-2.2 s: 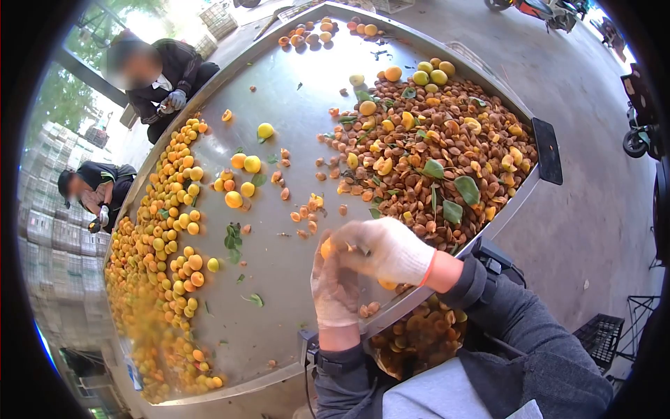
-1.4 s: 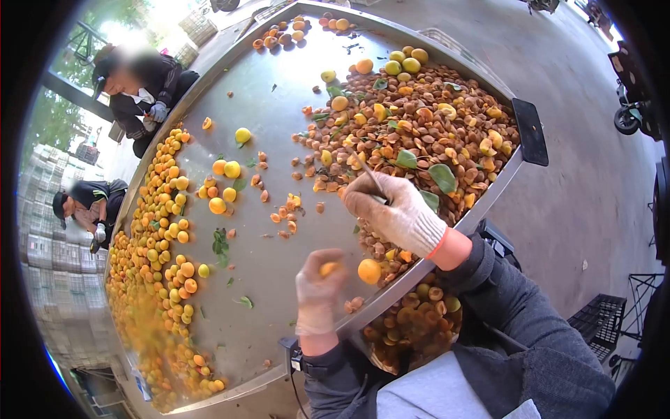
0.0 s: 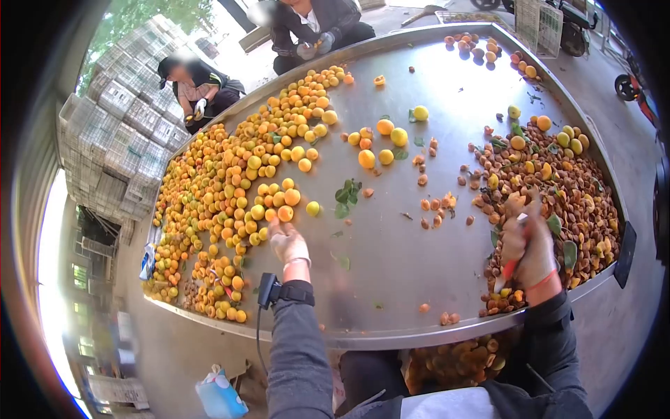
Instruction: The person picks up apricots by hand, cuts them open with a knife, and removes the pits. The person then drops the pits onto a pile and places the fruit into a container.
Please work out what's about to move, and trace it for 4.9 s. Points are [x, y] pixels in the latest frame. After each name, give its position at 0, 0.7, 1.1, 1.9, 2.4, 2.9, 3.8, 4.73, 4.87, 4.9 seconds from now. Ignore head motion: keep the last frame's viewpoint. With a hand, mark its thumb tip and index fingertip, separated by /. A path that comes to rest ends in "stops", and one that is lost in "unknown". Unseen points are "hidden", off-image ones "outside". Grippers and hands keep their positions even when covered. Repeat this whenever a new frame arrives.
curved knife with red handle: [520, 225] [478, 258] [478, 286] [476, 286] [475, 285] [521, 255] [584, 250] [551, 234] [558, 246] [560, 241]
orange apricot: [285, 214] [388, 234] [482, 263] [498, 277] [490, 272] [479, 286] [497, 293] [506, 288] stops
left hand: [293, 221]/[279, 215] [379, 243]/[375, 220] [456, 268]/[462, 245] [490, 286]/[474, 254] [476, 280]/[471, 248] [493, 285]/[490, 249] [465, 264]/[478, 263] [490, 268]/[484, 251] [479, 261]/[483, 256] [479, 259]/[484, 256]
right hand: [526, 211]/[512, 211] [469, 269]/[461, 262] [475, 298]/[467, 292] [473, 295]/[469, 276] [479, 297]/[472, 296] [500, 263]/[497, 251] [553, 241]/[551, 226] [531, 223]/[534, 213] [532, 234]/[534, 223] [532, 231]/[534, 220]

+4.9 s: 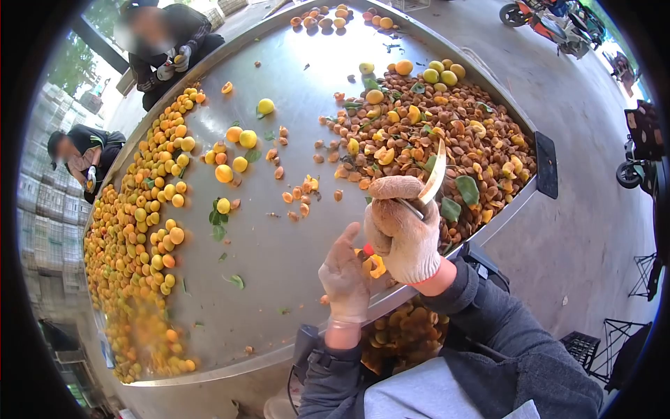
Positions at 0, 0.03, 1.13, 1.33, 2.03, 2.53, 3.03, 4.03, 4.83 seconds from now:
curved knife with red handle: [425, 196] [427, 189] [343, 261] [359, 247] [429, 180] [394, 163] [391, 171] [345, 270] [349, 269]
orange apricot: [372, 264] [372, 263] [345, 240] [364, 254] [404, 325] hidden hidden hidden hidden
yellow-orange apricot: hidden hidden hidden hidden hidden [175, 232] [207, 238] [323, 260] [305, 259]
left hand: [346, 239]/[355, 230] [344, 237]/[356, 229] [331, 236]/[335, 223] [348, 243]/[346, 231] [402, 321]/[393, 292] [185, 233]/[165, 229] [210, 240]/[204, 230] [336, 272]/[310, 247] [322, 272]/[297, 236]
right hand: [383, 194]/[378, 182] [384, 190]/[379, 178] [368, 261]/[346, 248] [377, 234]/[370, 228] [399, 184]/[394, 183] [376, 179]/[372, 180] [368, 192]/[357, 192] [350, 274]/[344, 263] [359, 288]/[348, 285]

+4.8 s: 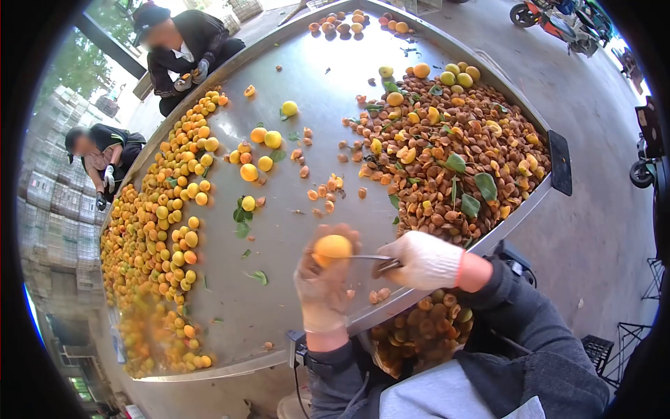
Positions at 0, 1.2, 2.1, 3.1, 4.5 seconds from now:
curved knife with red handle: [375, 260] [455, 199] [468, 158] [436, 154] [367, 261]
yellow-orange apricot: [333, 249] [395, 263] [330, 239] hidden hidden
left hand: [349, 261]/[325, 227] [375, 240]/[391, 239] [346, 239]/[341, 230] [205, 318]/[192, 318] [319, 253]/[329, 232]
right hand: [384, 278]/[374, 276] [409, 205]/[406, 186] [442, 158]/[434, 145] [409, 164]/[404, 154] [363, 269]/[350, 252]

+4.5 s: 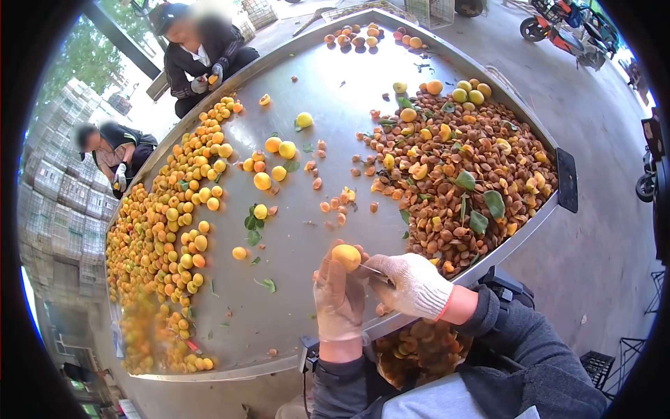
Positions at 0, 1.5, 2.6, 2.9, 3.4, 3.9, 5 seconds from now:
curved knife with red handle: [377, 273] [389, 242] [448, 193] [434, 201] [361, 258] [366, 271] [451, 210]
orange apricot: [345, 258] [368, 264] [398, 280] [397, 278] [383, 270] [369, 261] [403, 282]
left hand: [332, 264]/[341, 245] [376, 269]/[359, 242] [375, 253]/[386, 244] [395, 261]/[393, 241] [357, 248]/[360, 235] [361, 260]/[364, 248] [413, 283]/[404, 274]
right hand: [373, 281]/[362, 265] [373, 270]/[369, 253] [415, 197]/[409, 186] [410, 193]/[409, 183] [371, 268]/[374, 261] [388, 272]/[380, 268] [427, 219]/[424, 217]

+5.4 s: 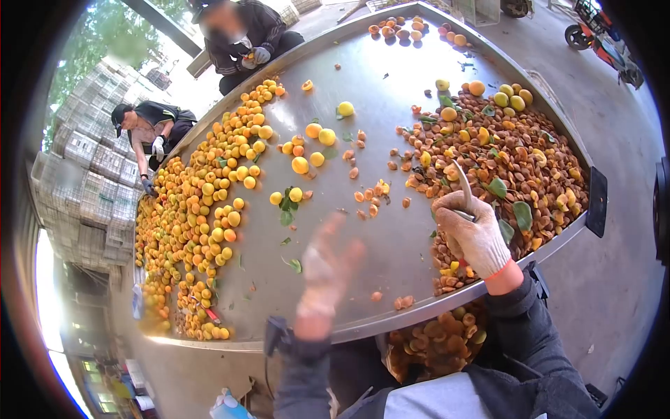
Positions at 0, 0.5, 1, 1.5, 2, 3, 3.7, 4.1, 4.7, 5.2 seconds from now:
curved knife with red handle: [466, 201] [470, 187] [413, 254] [397, 268] [389, 258] [446, 237] [488, 196] [491, 221] [481, 190] [460, 211]
large orange apricot: [299, 164] [297, 152] [339, 235] [365, 248] [378, 252] [366, 246] [391, 262] [408, 256] [398, 248] [384, 251]
left hand: [352, 245]/[338, 222] [310, 161]/[311, 157] [323, 243]/[350, 220] [365, 257]/[366, 231] [398, 259]/[378, 235] [384, 257]/[360, 226] [367, 250]/[385, 239] [400, 247]/[417, 247] [382, 237]/[393, 227] [371, 244]/[378, 232]
right hand: [441, 211]/[439, 209] [448, 207]/[447, 207] [398, 261]/[390, 255] [394, 275]/[385, 269] [388, 280]/[381, 283] [419, 263]/[412, 242] [450, 208]/[444, 200] [443, 219]/[438, 206] [449, 189]/[443, 179] [401, 253]/[405, 246]

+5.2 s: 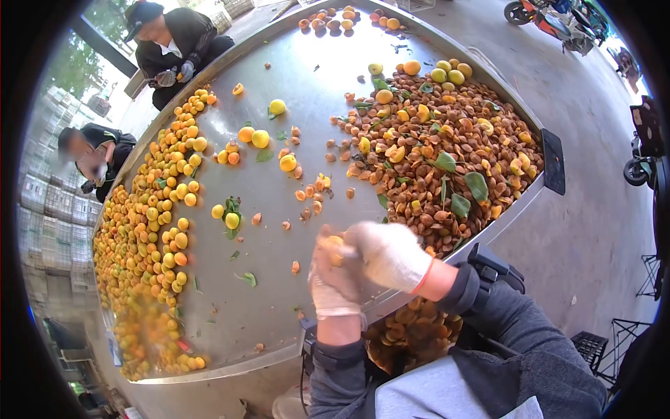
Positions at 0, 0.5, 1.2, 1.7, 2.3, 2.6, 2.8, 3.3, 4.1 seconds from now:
curved knife with red handle: [409, 191] [389, 216] [427, 161] [401, 177] [362, 256] [363, 261] [358, 258] [348, 257] hidden
large orange apricot: [335, 247] [319, 260] [419, 316] hidden hidden hidden hidden hidden hidden
small yellow apricot: [288, 162] [288, 162] [288, 162] [299, 160] [329, 242] [339, 250] [335, 248] [337, 247] [319, 254]
left hand: [320, 243]/[326, 228] [320, 246]/[320, 237] [367, 274]/[350, 236] [306, 162]/[296, 151] [332, 251]/[324, 224] [348, 255]/[326, 230] [352, 256]/[327, 231] [341, 258]/[320, 232] [305, 255]/[314, 234]
right hand: [353, 247]/[356, 238] [366, 222]/[359, 216] [398, 163]/[390, 164] [385, 196]/[379, 192] [363, 266]/[352, 260] [359, 264]/[351, 260] [352, 259]/[345, 255] [353, 275]/[349, 278] [365, 250]/[358, 241]

